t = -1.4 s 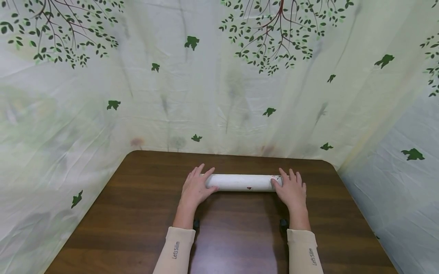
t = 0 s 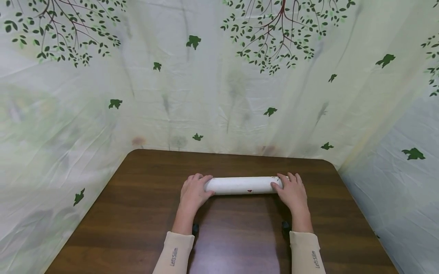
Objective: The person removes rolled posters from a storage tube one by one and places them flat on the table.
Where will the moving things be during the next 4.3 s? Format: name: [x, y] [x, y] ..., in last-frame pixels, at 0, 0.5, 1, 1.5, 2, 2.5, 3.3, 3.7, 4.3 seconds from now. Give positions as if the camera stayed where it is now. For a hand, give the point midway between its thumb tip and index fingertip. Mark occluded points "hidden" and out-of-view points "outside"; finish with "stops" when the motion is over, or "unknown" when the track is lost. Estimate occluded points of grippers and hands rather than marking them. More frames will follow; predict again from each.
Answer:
white floral storage tube: [244, 185] [245, 186] [246, 186] [248, 186] [249, 186] [253, 187] [258, 186] stops
left hand: [208, 184] [208, 187] [209, 188] [211, 188] [212, 188] [215, 189] [221, 189] [221, 188] [212, 180]

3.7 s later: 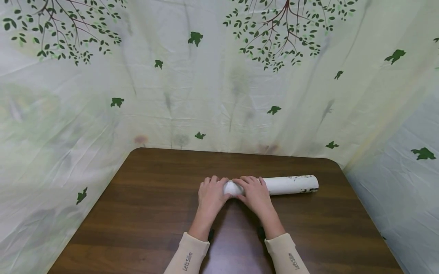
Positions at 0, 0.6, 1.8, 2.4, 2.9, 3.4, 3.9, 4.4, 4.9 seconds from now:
white floral storage tube: [262, 186] [262, 186] [265, 186] [267, 187] [267, 186] [269, 186] [273, 186] [277, 187] [282, 187]
left hand: [224, 188] [215, 180] [208, 181] [205, 183] [202, 184] [199, 183] [196, 183] [192, 183] [189, 184]
right hand: [228, 188] [228, 188] [231, 187] [232, 186] [233, 186] [235, 186] [238, 186] [242, 186] [246, 186]

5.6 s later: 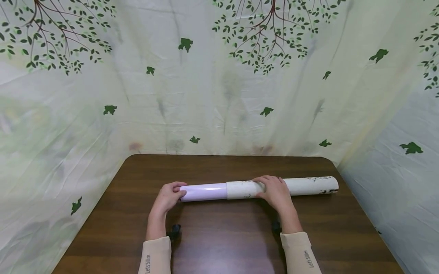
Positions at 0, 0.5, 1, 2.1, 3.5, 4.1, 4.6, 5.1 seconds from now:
white floral storage tube: [282, 187] [284, 187] [287, 188] [300, 190] [310, 195] stops
left hand: [180, 189] [176, 189] [172, 190] [161, 192] stops
right hand: [248, 187] [250, 187] [254, 187] [263, 185] [270, 178] [297, 185] [322, 194] [330, 201]

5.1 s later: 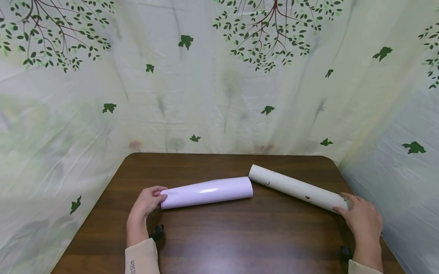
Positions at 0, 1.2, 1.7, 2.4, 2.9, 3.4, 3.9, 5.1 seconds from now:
white floral storage tube: [309, 193] [289, 182] [272, 176] [259, 170] [249, 168] [243, 167] [239, 166] [239, 173]
glossy pale lavender poster: [207, 193] [219, 192] [227, 193] [231, 195] [232, 195] stops
left hand: [161, 193] [174, 190] [181, 189] [186, 189] [186, 189] stops
right hand: [331, 200] [311, 190] [294, 183] [278, 172] [268, 168] [262, 167] [260, 166] [274, 186]

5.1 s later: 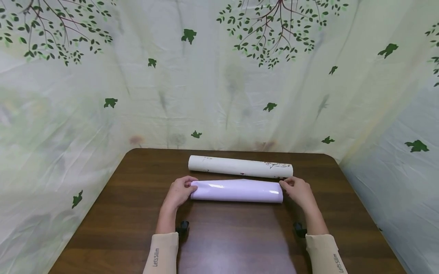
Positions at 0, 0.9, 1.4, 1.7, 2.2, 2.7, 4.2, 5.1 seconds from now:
glossy pale lavender poster: [237, 190] [238, 191] [239, 190] [241, 189] [242, 191] [245, 197] [244, 215] [246, 219]
left hand: [191, 184] [192, 186] [194, 187] [193, 187] [193, 189] [194, 195] [230, 191] [225, 188]

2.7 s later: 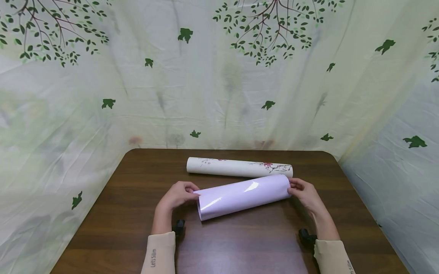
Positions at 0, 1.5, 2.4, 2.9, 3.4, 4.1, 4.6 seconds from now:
glossy pale lavender poster: [244, 196] [244, 214] [246, 217] [245, 196] [248, 189] [251, 194] [254, 193]
left hand: [194, 195] [229, 190] [224, 187] [216, 173] stops
right hand: [280, 185] [279, 187] [279, 177] [277, 174] [272, 174] [276, 176] [280, 175]

